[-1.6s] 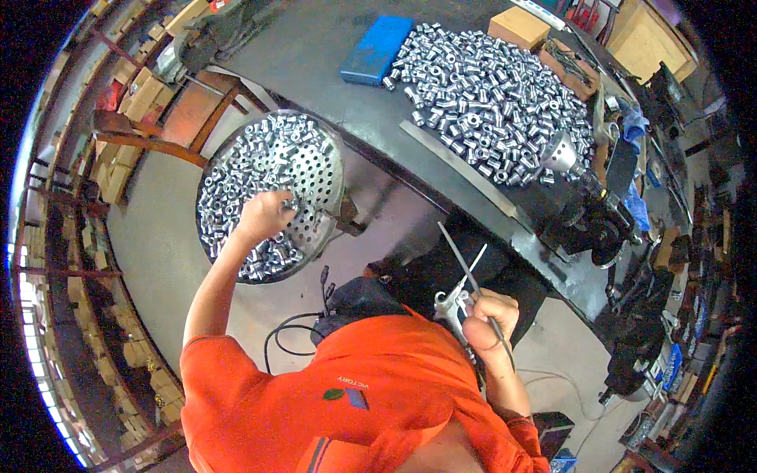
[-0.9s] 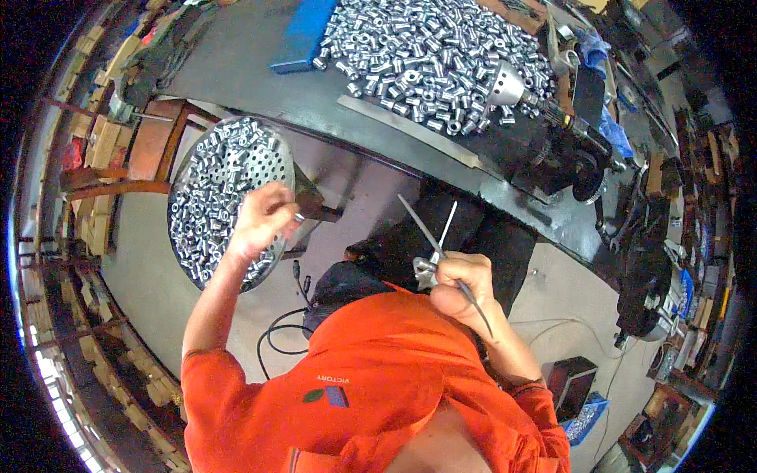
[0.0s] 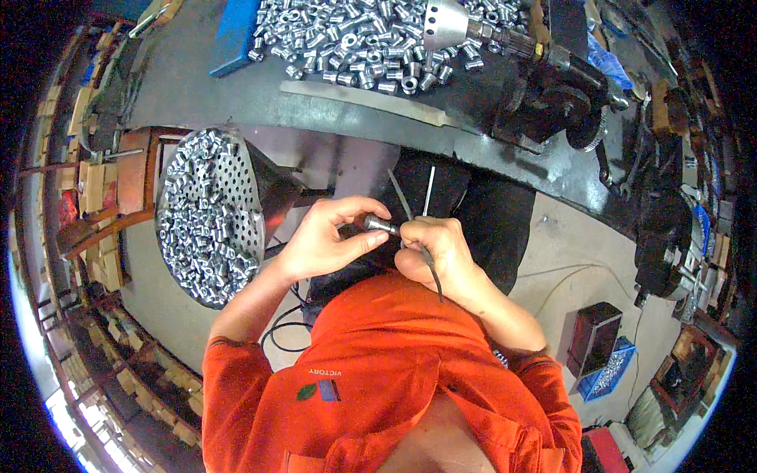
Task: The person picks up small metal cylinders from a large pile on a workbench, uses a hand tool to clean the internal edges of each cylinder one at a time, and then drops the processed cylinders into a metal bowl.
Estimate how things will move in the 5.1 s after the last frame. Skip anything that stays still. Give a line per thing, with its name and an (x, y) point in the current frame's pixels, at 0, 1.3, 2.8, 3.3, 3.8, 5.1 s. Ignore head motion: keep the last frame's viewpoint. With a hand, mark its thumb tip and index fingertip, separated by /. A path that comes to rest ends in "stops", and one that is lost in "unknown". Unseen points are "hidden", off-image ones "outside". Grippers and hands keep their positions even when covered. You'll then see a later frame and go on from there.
thin metal hand file: (418, 234) (406, 253) (431, 244) (409, 232) (407, 224) (441, 234)
short metal plug gauge: (397, 231) (370, 247) (418, 256) (375, 242) (385, 226) (411, 243)
small metal cylinder: (376, 223) (368, 209) hidden hidden hidden hidden
small metal cylinder: hidden hidden (223, 209) (342, 231) (362, 221) hidden
left hand: (382, 236)/(386, 218) (364, 219)/(372, 196) (230, 208)/(222, 214) (341, 250)/(341, 222) (368, 233)/(368, 220) outside
right hand: (406, 254)/(417, 250) (391, 270)/(411, 260) (415, 279)/(446, 272) (397, 269)/(415, 260) (395, 253)/(409, 247) (425, 268)/(454, 266)

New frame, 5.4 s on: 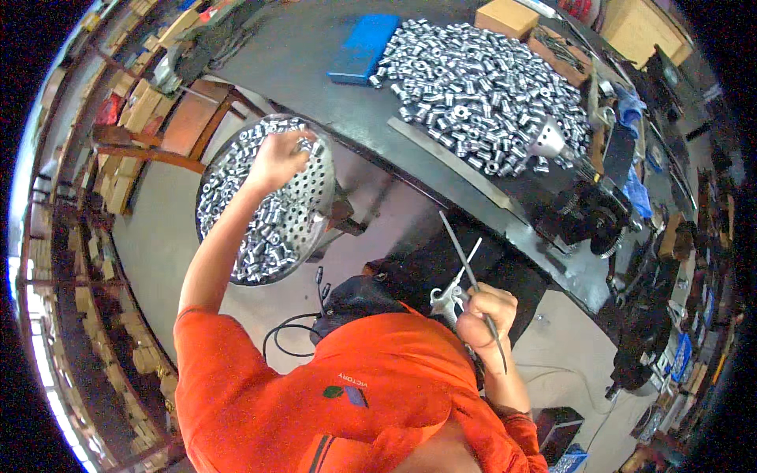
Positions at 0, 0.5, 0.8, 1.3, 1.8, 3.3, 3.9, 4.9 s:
thin metal hand file: (477, 290) (476, 288) (470, 289) (456, 277) (468, 275) (477, 296) (498, 297) (479, 307)
short metal plug gauge: (464, 297) (463, 295) (449, 290) (435, 269) (447, 265) (461, 300) (473, 300) (458, 321)
small metal cylinder: hidden (280, 205) (337, 195) (419, 258) (434, 248) (456, 273) (468, 268) (423, 220)
left hand: (304, 156)/(312, 141) (286, 211)/(282, 202) (326, 183)/(333, 189) (415, 268)/(424, 254) (445, 254)/(444, 236) (463, 288)/(467, 282) (472, 283)/(474, 279) (418, 226)/(429, 208)
right hand: (467, 308)/(486, 317) (460, 313)/(483, 315) (449, 312)/(473, 313) (438, 295)/(450, 292) (449, 291)/(459, 287) (463, 306)/(481, 314) (471, 301)/(489, 313) (467, 336)/(493, 338)

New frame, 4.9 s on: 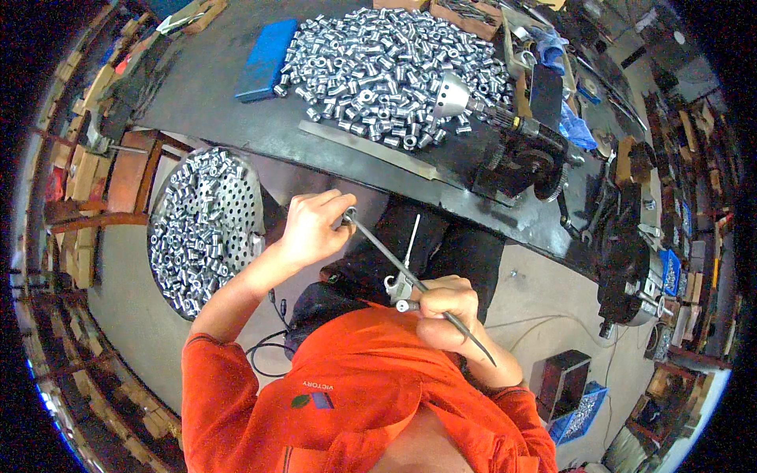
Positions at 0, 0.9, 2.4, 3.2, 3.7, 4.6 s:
thin metal hand file: (423, 287) (430, 275) (410, 275) (396, 255) (421, 259) (430, 256)
short metal plug gauge: (406, 306) (418, 295) (390, 284) (375, 252) (398, 256) (409, 266)
small metal cylinder: (349, 215) (371, 157) hidden hidden hidden hidden
small metal cylinder: hidden hidden (234, 197) (358, 244) (343, 219) (383, 177)
left hand: (347, 222)/(352, 202) (375, 163)/(375, 148) (235, 203)/(237, 193) (355, 253)/(358, 242) (347, 228)/(354, 216) (378, 186)/(386, 170)
right hand: (420, 319)/(447, 315) (421, 309)/(444, 311) (392, 305)/(424, 300) (382, 274)/(391, 270) (407, 278)/(429, 280) (418, 283)/(439, 285)

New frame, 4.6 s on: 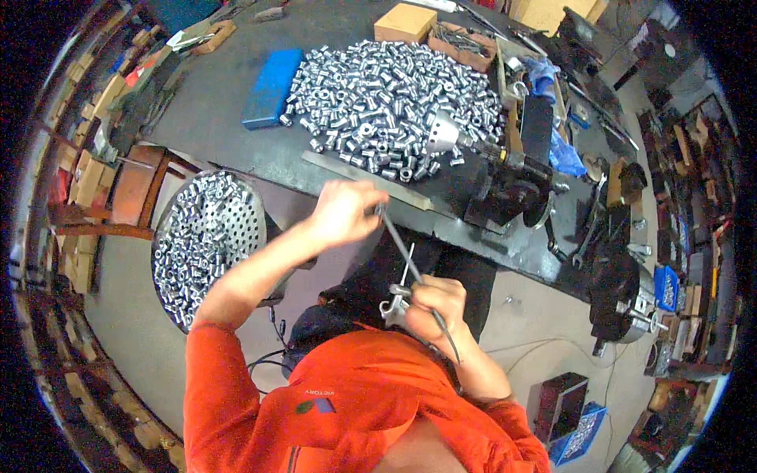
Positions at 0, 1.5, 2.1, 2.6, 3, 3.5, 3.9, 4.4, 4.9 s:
thin metal hand file: (421, 281) (405, 290) (400, 284) (405, 285) (420, 298) (420, 309) (418, 298) (400, 298) (426, 301)
short metal plug gauge: (401, 291) (381, 295) (380, 281) (387, 284) (397, 302) (407, 327) (396, 303) (371, 288) (409, 319)
small metal cylinder: hidden (329, 256) (366, 274) (372, 275) (383, 284) (344, 241) (345, 243) (371, 253) hidden
left hand: (373, 215)/(381, 200) (319, 262)/(335, 245) (365, 284)/(371, 267) (378, 286)/(378, 277) (383, 295)/(389, 282) (341, 249)/(348, 231) (341, 248)/(350, 233) (366, 258)/(375, 243) (365, 88)/(361, 73)
right hand: (410, 307)/(429, 309) (390, 317)/(412, 313) (387, 305)/(397, 299) (393, 306)/(405, 304) (403, 310)/(419, 315) (423, 339)/(448, 334) (408, 321)/(430, 321) (387, 307)/(404, 308) (412, 323)/(431, 329)

